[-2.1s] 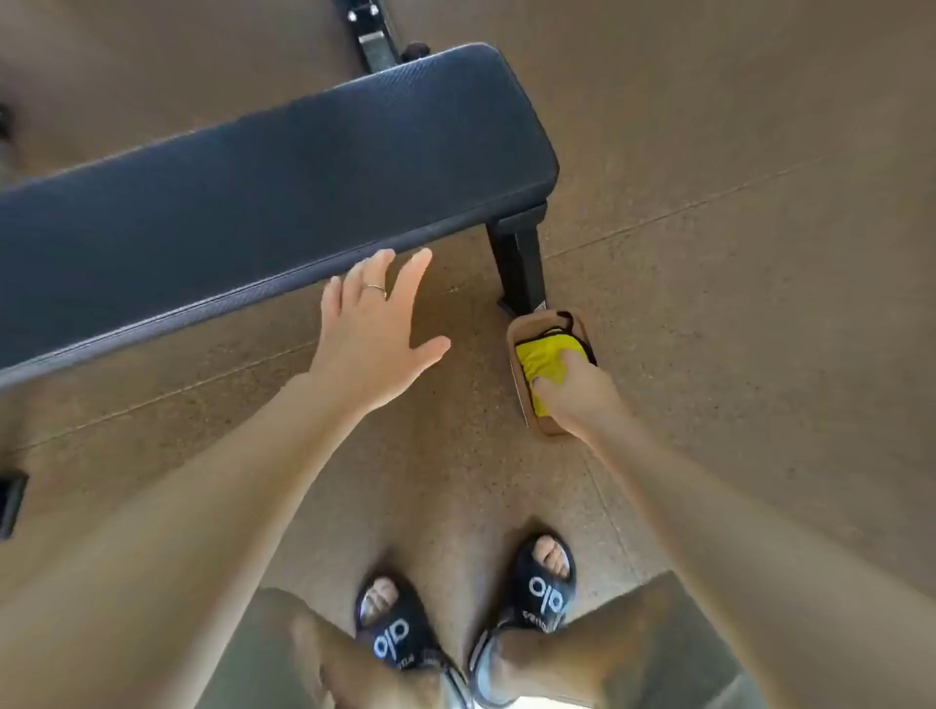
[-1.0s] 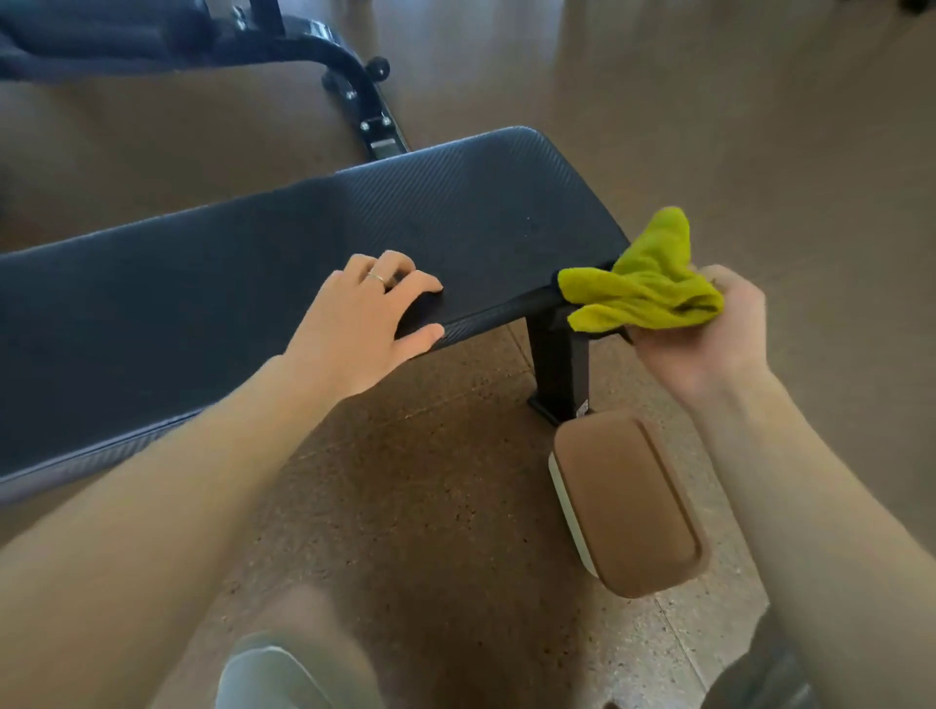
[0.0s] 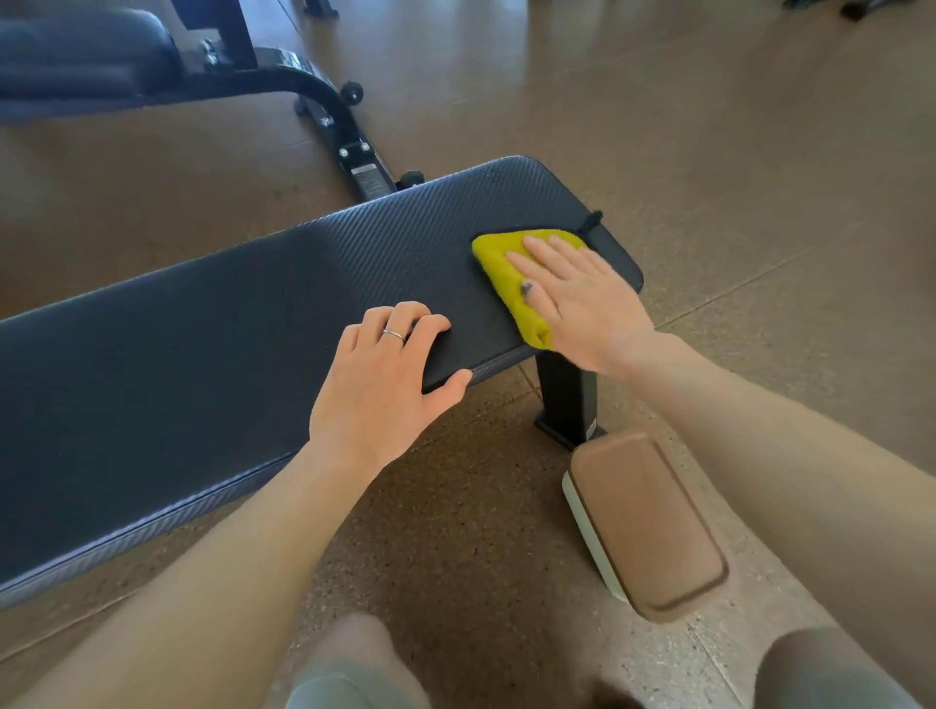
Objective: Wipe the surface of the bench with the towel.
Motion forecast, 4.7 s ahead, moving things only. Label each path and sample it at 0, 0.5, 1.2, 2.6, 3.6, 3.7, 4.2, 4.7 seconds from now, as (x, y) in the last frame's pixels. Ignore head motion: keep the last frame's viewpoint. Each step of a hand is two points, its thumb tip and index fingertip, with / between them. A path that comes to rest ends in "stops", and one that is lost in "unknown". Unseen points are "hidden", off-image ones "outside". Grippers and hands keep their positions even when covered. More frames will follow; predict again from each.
yellow towel with black trim: (535, 278) (516, 295) (534, 245) (467, 263) (459, 216) (428, 249) (499, 174) (506, 178)
left hand: (460, 369)/(430, 328) (458, 369)/(429, 329) (457, 371)/(426, 332) (424, 341)/(409, 318) stops
right hand: (528, 284)/(515, 250) (477, 317)/(478, 276) (527, 263)/(516, 238) (449, 282)/(436, 268) (428, 227)/(423, 197) (405, 266)/(392, 234) (474, 187)/(473, 165) (488, 191)/(481, 170)

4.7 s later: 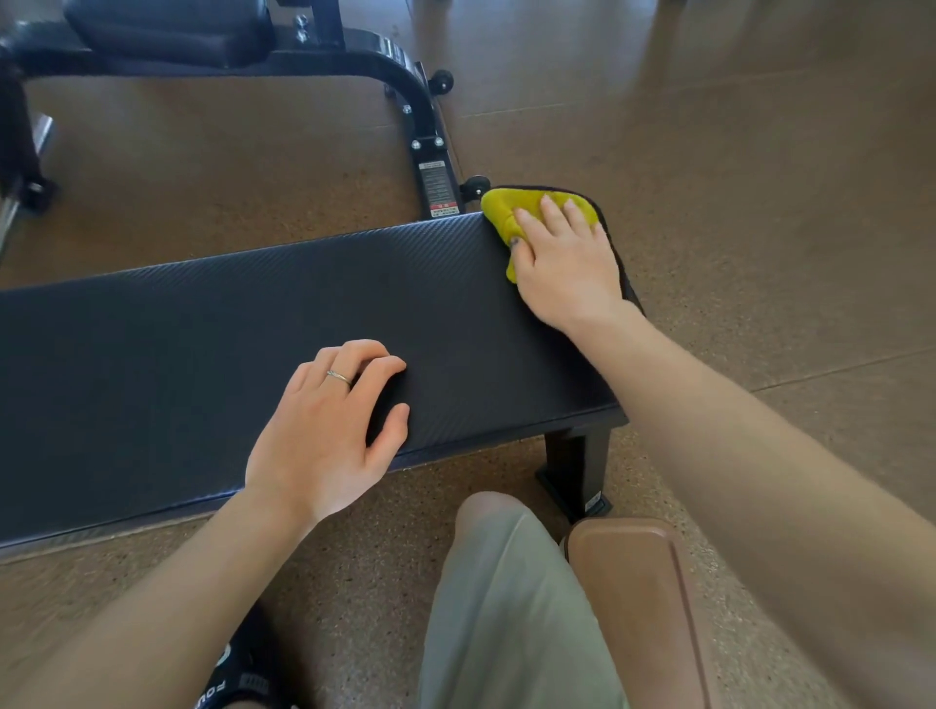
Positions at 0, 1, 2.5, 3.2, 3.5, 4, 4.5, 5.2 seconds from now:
yellow towel with black trim: (544, 228) (592, 250) (535, 304) (393, 344) (356, 355) (345, 346) (343, 312) (464, 237)
left hand: (396, 405)/(390, 373) (397, 405)/(391, 373) (381, 407)/(387, 369) (223, 348)/(204, 318) (219, 350)/(205, 315) (214, 348)/(206, 313) (213, 347)/(208, 317) (210, 342)/(205, 315)
right hand: (519, 241)/(521, 213) (595, 254)/(604, 226) (515, 315)/(519, 282) (350, 344)/(381, 308) (337, 379)/(357, 340) (326, 371)/(344, 333) (330, 335)/(341, 302) (426, 230)/(443, 223)

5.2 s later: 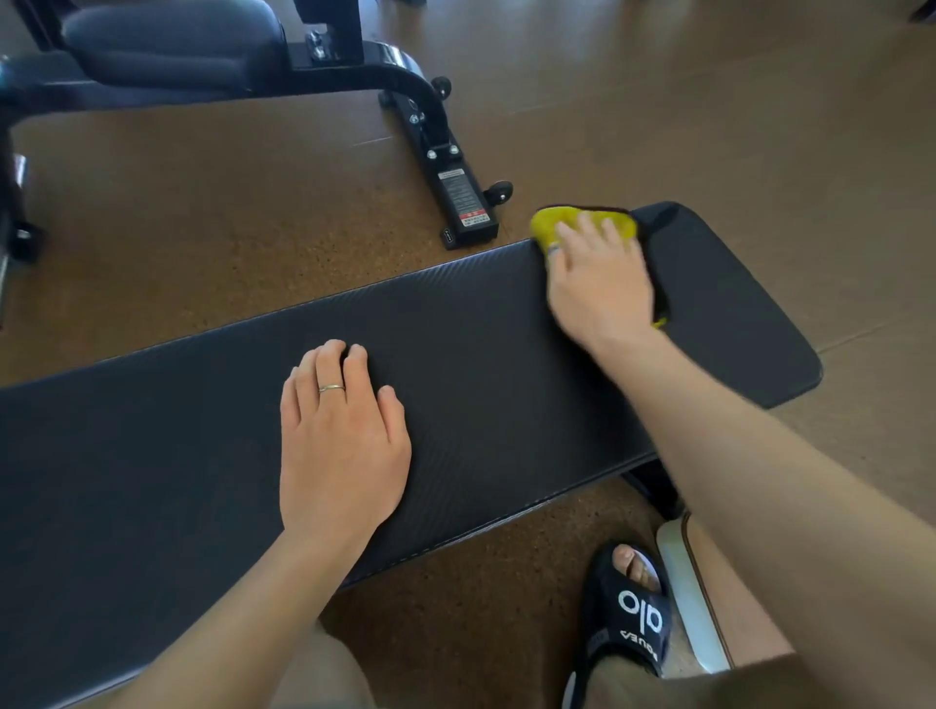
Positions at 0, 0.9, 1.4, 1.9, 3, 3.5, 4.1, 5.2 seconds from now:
yellow towel with black trim: (592, 249) (523, 327) (482, 431) (484, 431) (508, 248) (495, 245) (489, 291) (471, 450)
left hand: (374, 386)/(351, 358) (378, 390)/(349, 357) (374, 391)/(350, 356) (371, 393)/(349, 355) (372, 391)/(351, 357) (370, 388)/(352, 358) (276, 411)/(246, 378) (198, 449)/(173, 399)
right hand: (560, 245)/(559, 237) (525, 351)/(517, 332) (490, 466)/(480, 427) (496, 459)/(491, 431) (512, 258)/(515, 262) (503, 242)/(508, 243) (486, 306)/(488, 301) (452, 485)/(466, 441)

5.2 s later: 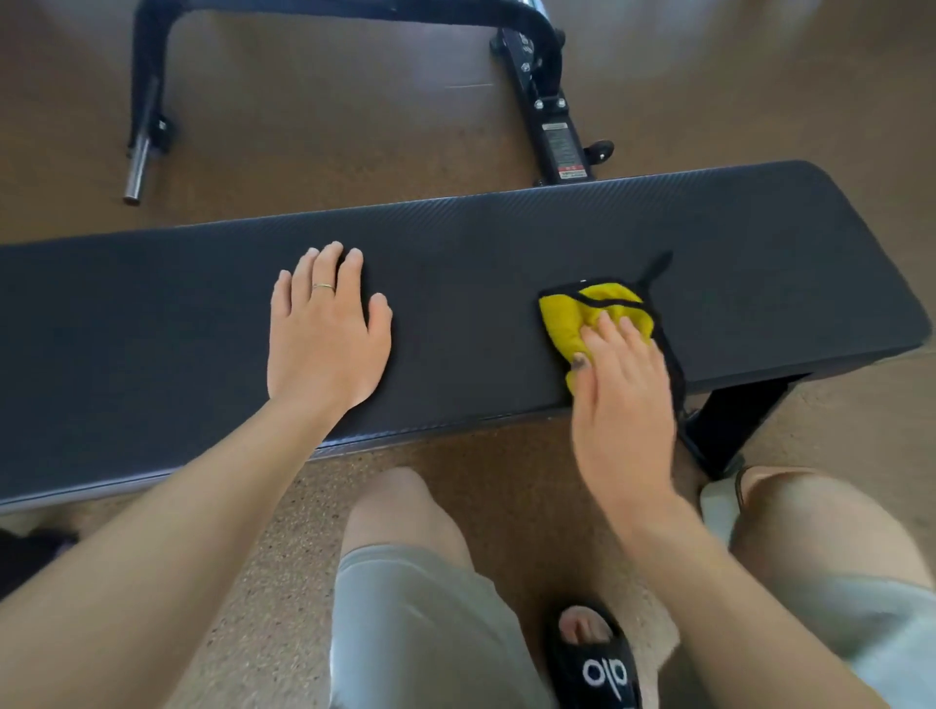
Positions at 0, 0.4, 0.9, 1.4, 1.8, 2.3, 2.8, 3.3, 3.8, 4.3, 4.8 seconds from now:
yellow towel with black trim: (603, 333) (531, 320) (474, 237) (425, 221) (423, 236) (332, 303) (329, 360) (370, 329) (357, 274) (371, 217) (389, 212)
left hand: (372, 292)/(348, 252) (364, 294)/(347, 253) (348, 299)/(346, 252) (352, 300)/(350, 252) (342, 296)/(342, 250) (212, 304)/(216, 259) (214, 307)/(215, 260) (213, 306)/(214, 256) (134, 287)/(130, 241) (125, 285)/(130, 239) (122, 286)/(131, 241)
right hand: (586, 355)/(593, 331) (534, 341)/(532, 317) (473, 249)/(460, 229) (417, 245)/(397, 218) (383, 254)/(380, 247) (304, 324)/(305, 334) (281, 374)/(308, 344) (328, 325)/(355, 317) (319, 269)/(340, 265) (343, 203)/(364, 208) (365, 205)/(386, 212)

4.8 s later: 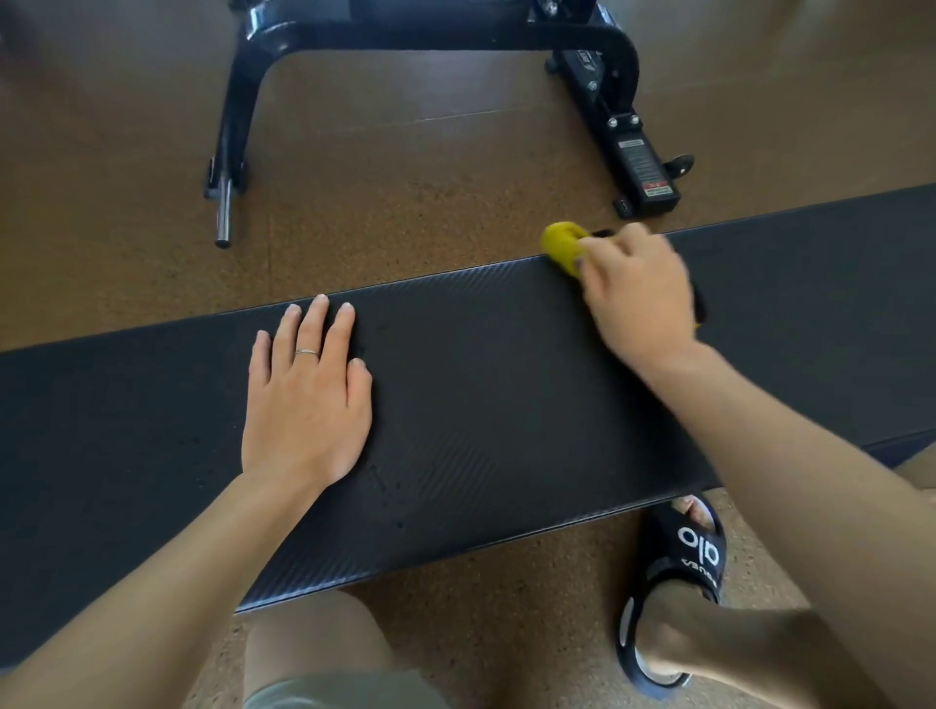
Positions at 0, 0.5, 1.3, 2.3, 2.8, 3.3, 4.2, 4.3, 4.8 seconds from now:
yellow towel with black trim: (600, 260) (397, 285) (473, 310) (590, 307) (542, 368) (440, 468) (474, 491) (438, 493) (387, 520)
left hand: (350, 355)/(338, 305) (351, 354)/(341, 303) (351, 353)/(339, 305) (350, 354)/(338, 303) (294, 381)/(281, 329) (296, 390)/(285, 336) (251, 426)/(243, 385) (199, 487)/(187, 445) (139, 539)/(160, 478)
right hand: (582, 256)/(587, 259) (361, 275)/(377, 279) (474, 288)/(478, 305) (574, 310)/(568, 276) (538, 390)/(528, 350) (428, 507)/(418, 459) (499, 542)/(446, 520) (458, 541)/(405, 527) (427, 568)/(369, 569)

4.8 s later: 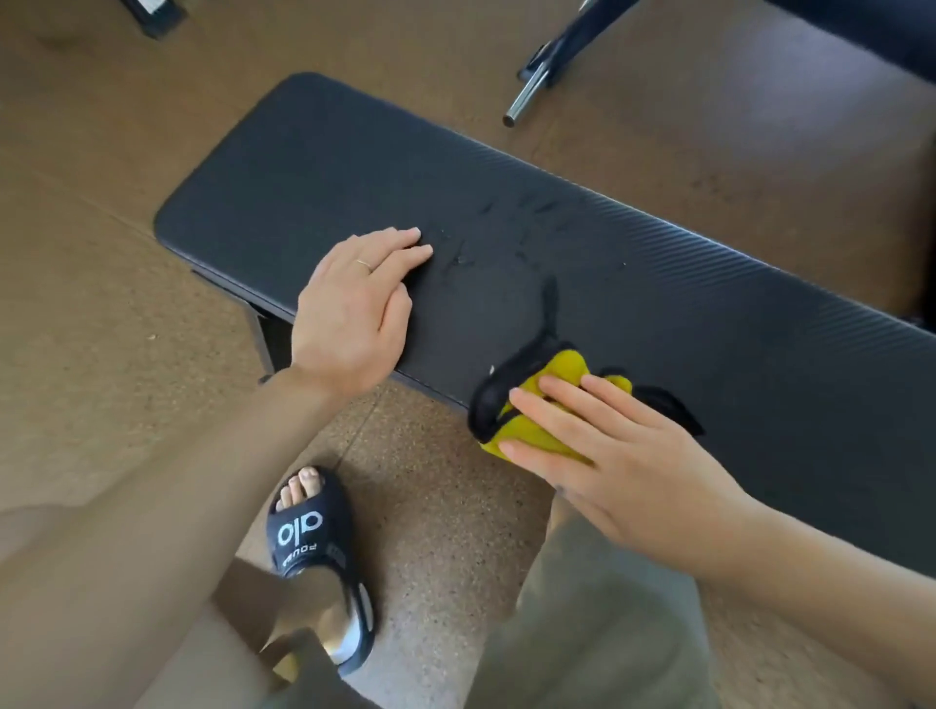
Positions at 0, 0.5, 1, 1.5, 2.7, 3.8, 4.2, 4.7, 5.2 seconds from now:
yellow towel with black trim: (553, 406) (539, 397) (535, 227) (510, 221) (552, 188) (554, 202) (371, 281) (274, 233) (243, 238)
left hand: (392, 281)/(421, 253) (398, 274)/(421, 251) (388, 263)/(407, 246) (385, 265)/(407, 245) (380, 272)/(407, 246) (298, 202)/(316, 176) (212, 168)/(218, 131) (192, 152)/(220, 125) (181, 154)/(224, 135)
right hand: (558, 465)/(512, 430) (543, 448)/(503, 413) (500, 248)/(493, 213) (498, 238)/(482, 211) (528, 177)/(534, 162) (500, 208)/(527, 174) (339, 303)/(358, 258) (237, 269)/(248, 222) (226, 280)/(193, 237)

